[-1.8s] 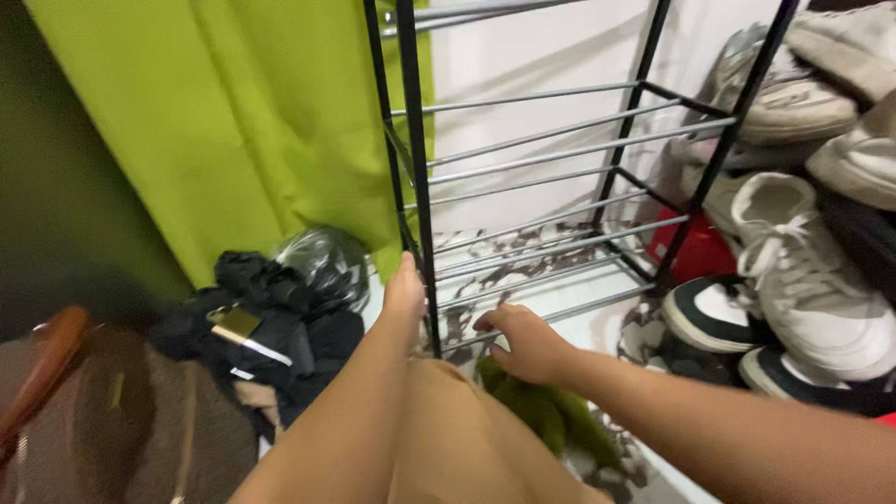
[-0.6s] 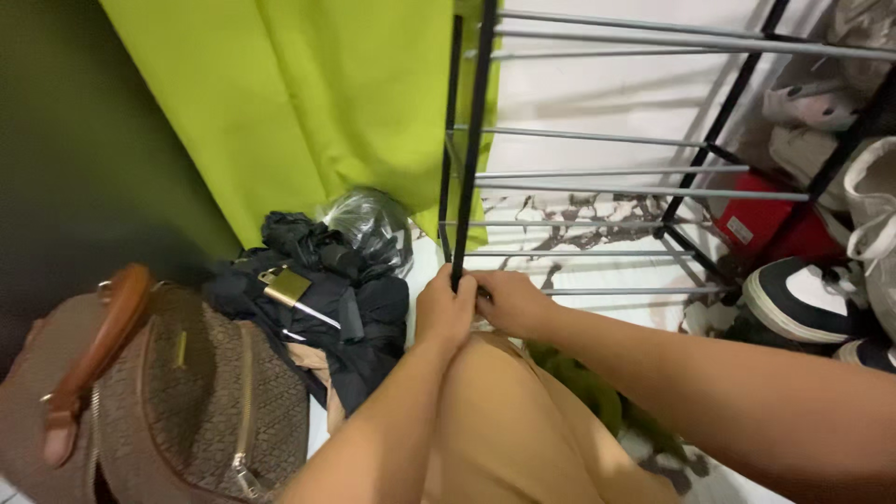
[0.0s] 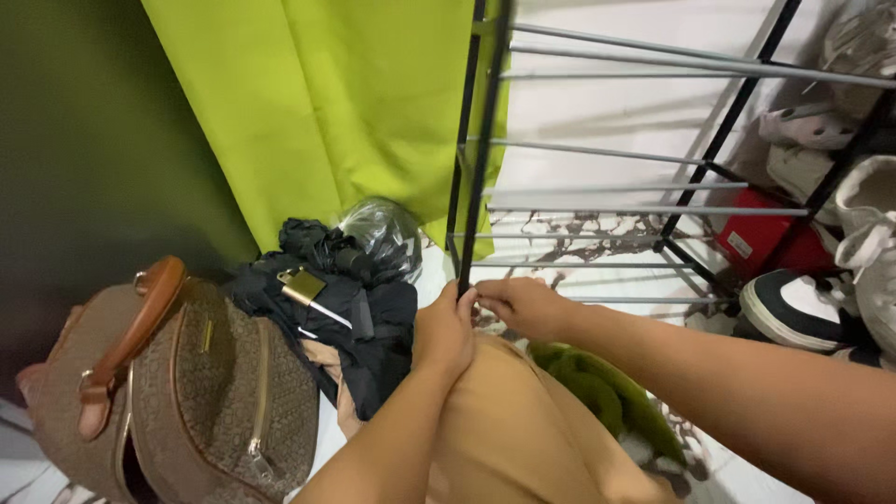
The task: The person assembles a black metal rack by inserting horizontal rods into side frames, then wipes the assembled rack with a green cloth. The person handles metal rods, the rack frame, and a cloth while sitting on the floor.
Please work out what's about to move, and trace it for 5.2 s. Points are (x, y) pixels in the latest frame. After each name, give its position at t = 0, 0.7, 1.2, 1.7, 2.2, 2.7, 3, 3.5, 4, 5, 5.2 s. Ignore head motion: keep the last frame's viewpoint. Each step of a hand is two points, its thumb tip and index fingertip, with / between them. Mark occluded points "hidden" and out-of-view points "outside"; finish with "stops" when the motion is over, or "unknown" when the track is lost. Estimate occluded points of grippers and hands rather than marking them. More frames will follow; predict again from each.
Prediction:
black ladder-like rack side frame: (476, 140) (454, 159) (466, 162) (464, 156) (422, 164) (468, 160) (473, 152) (478, 153) (473, 155) (503, 168) (507, 174)
black rack side frame with rods: (763, 154) (743, 144) (713, 142) (713, 136) (702, 141) (684, 149) (688, 137) (684, 134) (670, 131) (682, 136) (684, 131)
left hand: (469, 293)/(466, 293) (452, 258)/(467, 287) (457, 257)/(469, 279) (458, 255)/(471, 277) (454, 281)/(455, 289) (455, 256)/(464, 273) (448, 234)/(450, 247) (463, 223)/(457, 236) (467, 224)/(465, 248) (481, 233)/(481, 254) (470, 247)/(464, 255)
right hand: (484, 307)/(477, 306) (477, 274)/(470, 261) (469, 272)/(468, 266) (468, 268)/(468, 267) (484, 273)/(478, 262) (480, 255)/(476, 237) (469, 234)/(473, 238) (475, 236)/(476, 239) (475, 229)/(473, 229) (476, 249)/(486, 258) (485, 268)/(508, 264)

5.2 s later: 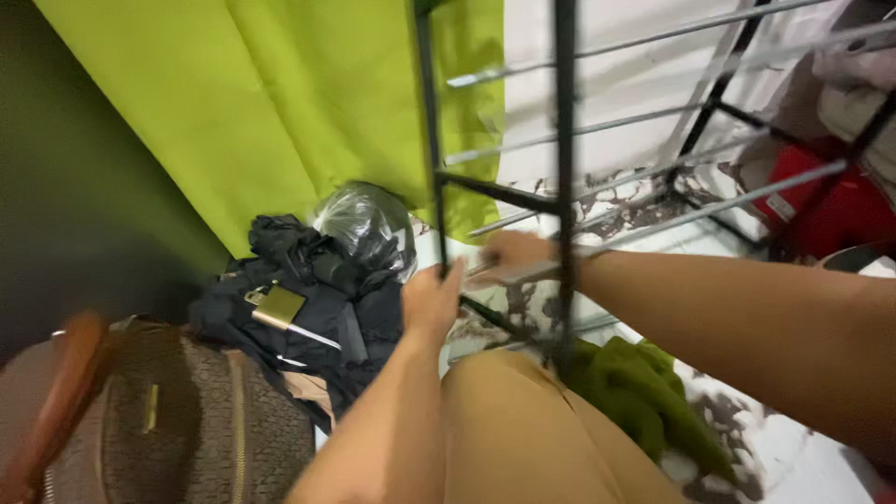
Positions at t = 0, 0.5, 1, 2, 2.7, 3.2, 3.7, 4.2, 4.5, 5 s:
black ladder-like rack side frame: (500, 168) (501, 139) (550, 106) hidden hidden hidden hidden outside outside outside
black rack side frame with rods: (777, 112) (890, 52) (890, 52) (890, 52) (890, 52) outside outside outside outside outside
left hand: (461, 264)/(455, 272) (455, 292)/(457, 312) (454, 302)/(451, 310) unknown
right hand: (482, 280)/(508, 271) (508, 326)/(487, 270) (684, 294)/(626, 311) unknown

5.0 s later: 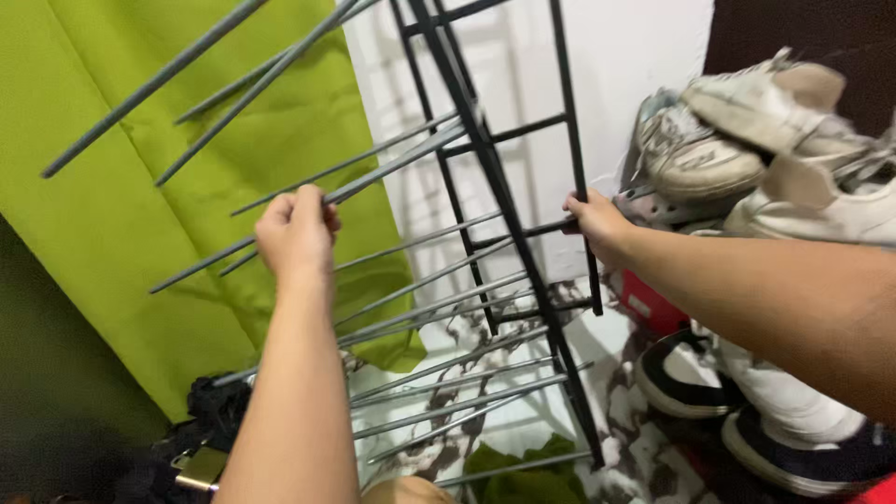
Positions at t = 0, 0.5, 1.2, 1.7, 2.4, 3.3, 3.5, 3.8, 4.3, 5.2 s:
black ladder-like rack side frame: (504, 133) (502, 178) (463, 225) stops
black rack side frame with rods: (497, 189) (495, 217) (473, 200) (501, 192) (503, 189) (511, 252) (524, 246) (524, 249) (531, 248) (543, 218)
bunch of gray metal rods: hidden hidden (278, 227) (269, 250) (323, 323) (341, 409) (357, 392) (342, 383) (303, 378) (402, 454)
left hand: (311, 192)/(319, 213) (411, 173)/(379, 169) (490, 177)/(441, 125) (497, 153)/(494, 149) (557, 330)/(529, 302) (563, 333)/(537, 349) (556, 340)/(551, 328) (565, 342)/(554, 333) (470, 370)/(449, 358) (557, 419)/(560, 405)
right hand: (566, 200)/(564, 204) (559, 251)/(570, 262) (488, 155)/(483, 141) (508, 141)/(490, 145) (546, 212)/(525, 220) (547, 249)/(541, 275) (565, 242)/(552, 278) (572, 249)/(556, 292) (591, 242)/(575, 289) (567, 378)/(561, 395)

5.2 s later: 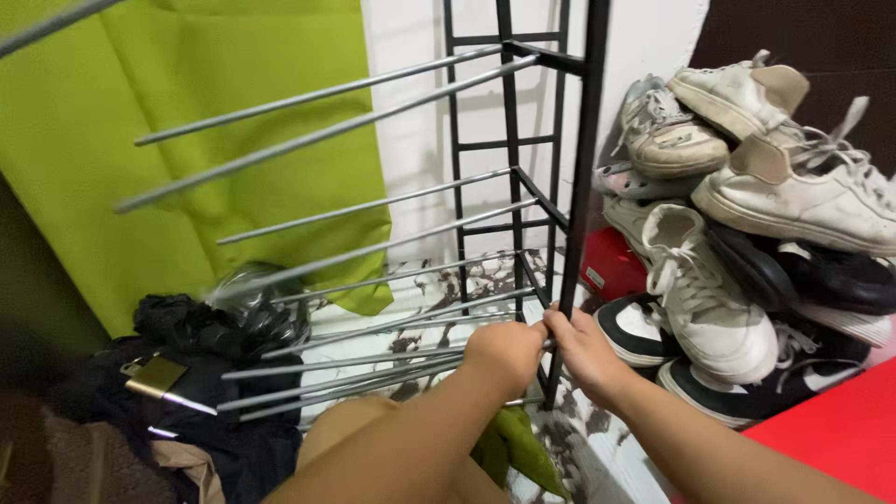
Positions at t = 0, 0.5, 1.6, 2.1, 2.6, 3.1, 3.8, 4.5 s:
black rack side frame with rods: (549, 161) (587, 165) (530, 183) (545, 216) (556, 208) (545, 206) (537, 212) (527, 199)
bunch of gray metal rods: (385, 371) (332, 363) (378, 399) (361, 389) (384, 382) (396, 391) (398, 379) (374, 368)
left hand: (534, 349)/(537, 339) (485, 358)/(470, 341) (513, 396)/(513, 388) (521, 403)/(519, 393) (530, 401)/(530, 398) (526, 383)/(534, 382) (531, 397)/(527, 387) (494, 365)/(490, 352)
right hand: (547, 315)/(539, 331) (568, 307)/(561, 328) (534, 368)/(546, 370) (529, 371)/(533, 363) (542, 368)/(546, 374) (543, 361)/(546, 370) (541, 357)/(541, 363) (569, 366)/(579, 370)

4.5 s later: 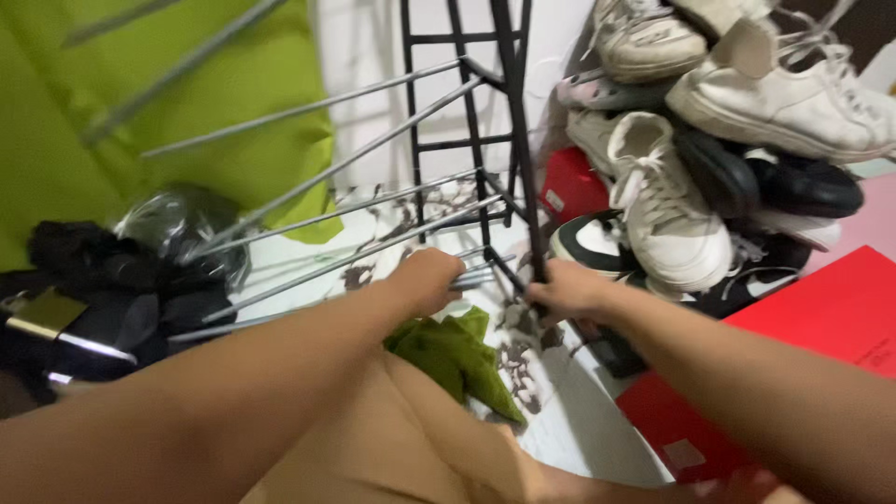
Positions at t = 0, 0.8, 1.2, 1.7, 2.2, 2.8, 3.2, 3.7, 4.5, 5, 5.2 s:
black rack side frame with rods: (497, 112) (518, 66) (557, 62) (587, 55) (586, 54) (574, 37) (589, 36) (650, 37) (480, 80) (510, 91) (525, 101)
bunch of gray metal rods: (329, 305) (267, 156) hidden hidden hidden hidden (295, 3) (387, 249) (271, 167) (361, 218) (309, 263)
left hand: (461, 297)/(457, 284) (495, 183)/(499, 151) (509, 169)/(523, 134) (545, 123)/(531, 103) (558, 148)/(537, 144) (538, 156)/(532, 182) (518, 157)/(526, 143) (533, 237)/(537, 221) (494, 253)/(482, 243) (532, 263)/(523, 256) (549, 267)/(512, 277)
right hand: (540, 295)/(549, 299) (519, 220)/(553, 159) (535, 117)/(528, 132) (557, 105)/(552, 110) (554, 126)/(547, 137) (543, 128)/(541, 149) (553, 112)/(547, 133) (610, 102)/(599, 115) (535, 222)/(539, 238) (547, 243)/(538, 252) (551, 247)/(544, 254)

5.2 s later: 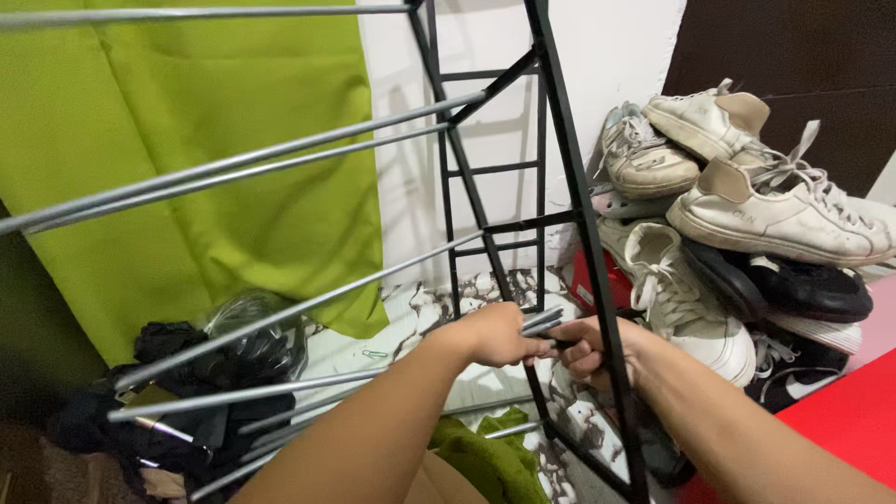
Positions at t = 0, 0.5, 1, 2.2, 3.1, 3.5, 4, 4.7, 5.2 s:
black rack side frame with rods: (529, 210) (517, 214) (519, 209) (572, 202) (585, 213) (599, 202) (578, 216) (640, 197) (616, 231)
bunch of gray metal rods: (378, 389) (394, 367) (376, 417) (386, 381) (401, 389) stops
gray metal rod: hidden hidden hidden (394, 354) (392, 353) (367, 330) (347, 353) (381, 369) hidden
left hand: (552, 354)/(521, 362) (519, 373)/(516, 371) (529, 363)/(518, 358) (497, 380)/(516, 356) (538, 326)/(553, 312) (546, 334)/(535, 323) (532, 344)/(520, 342) (553, 361)/(541, 325) (556, 251)/(557, 247)
right hand: (558, 332)/(551, 338) (557, 347)/(540, 342) (542, 332)/(556, 349) (582, 310)/(569, 320) (564, 315)/(563, 325) (540, 312)/(537, 325) (538, 323)/(542, 329) (566, 307)/(562, 308) (566, 339)/(548, 312)

